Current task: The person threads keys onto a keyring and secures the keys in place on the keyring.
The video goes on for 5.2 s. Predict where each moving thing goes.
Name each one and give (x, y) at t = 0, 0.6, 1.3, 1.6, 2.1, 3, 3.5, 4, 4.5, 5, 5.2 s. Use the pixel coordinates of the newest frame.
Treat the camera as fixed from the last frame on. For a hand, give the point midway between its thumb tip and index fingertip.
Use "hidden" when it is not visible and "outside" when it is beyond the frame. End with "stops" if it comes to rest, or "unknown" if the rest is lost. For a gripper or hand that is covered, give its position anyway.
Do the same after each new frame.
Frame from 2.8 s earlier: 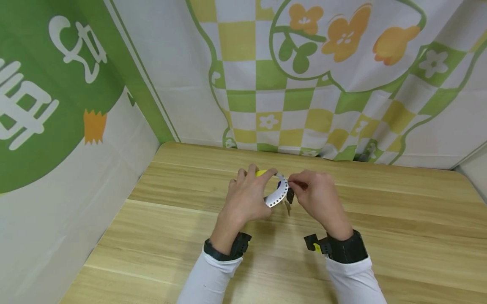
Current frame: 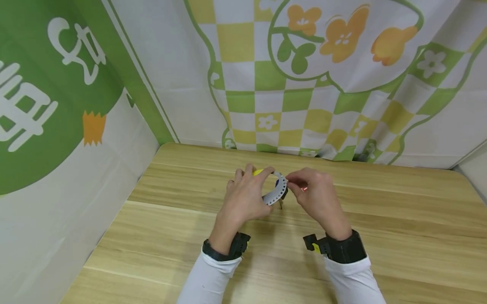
key with black tag: (284, 196) (282, 193) (283, 191) (283, 191) (283, 191) (283, 185) (284, 183) (285, 186) (285, 188) hidden hidden
key with yellow tag: hidden (301, 189) (301, 189) (301, 189) (312, 184) (294, 195) (290, 197) (287, 198) stops
right hand: (280, 181) (299, 176) (313, 190) (312, 189) (311, 173) (288, 183) (284, 181) stops

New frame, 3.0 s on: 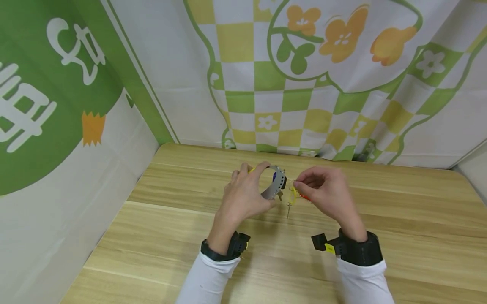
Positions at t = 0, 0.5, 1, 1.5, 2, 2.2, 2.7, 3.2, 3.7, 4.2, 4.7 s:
key with yellow tag: (294, 195) (289, 197) (286, 198) (286, 199) (286, 197) (285, 199) (286, 199) (285, 200) (284, 197) (284, 193) (286, 193)
right hand: (287, 183) (284, 181) (282, 182) (282, 184) (282, 183) (281, 184) (280, 185) (278, 185) (279, 182) stops

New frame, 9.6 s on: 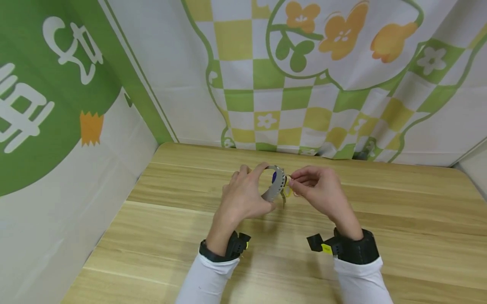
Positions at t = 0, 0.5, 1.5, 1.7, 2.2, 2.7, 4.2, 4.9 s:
key with yellow tag: (286, 192) (285, 194) (284, 182) (285, 179) (286, 182) (288, 186) (289, 197) (286, 193)

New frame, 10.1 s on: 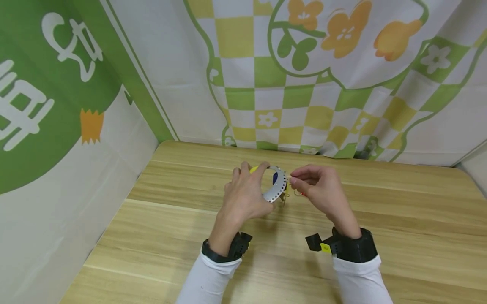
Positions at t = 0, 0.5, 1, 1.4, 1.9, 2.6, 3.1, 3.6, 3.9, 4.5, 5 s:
key with red tag: (303, 194) (303, 194) (304, 191) (304, 189) (304, 186) (301, 187) (296, 187) (295, 188) (299, 191) (293, 191) (292, 189)
right hand: (283, 178) (288, 170) (293, 185) (288, 194) (291, 185) (294, 172) (292, 172) (290, 176) stops

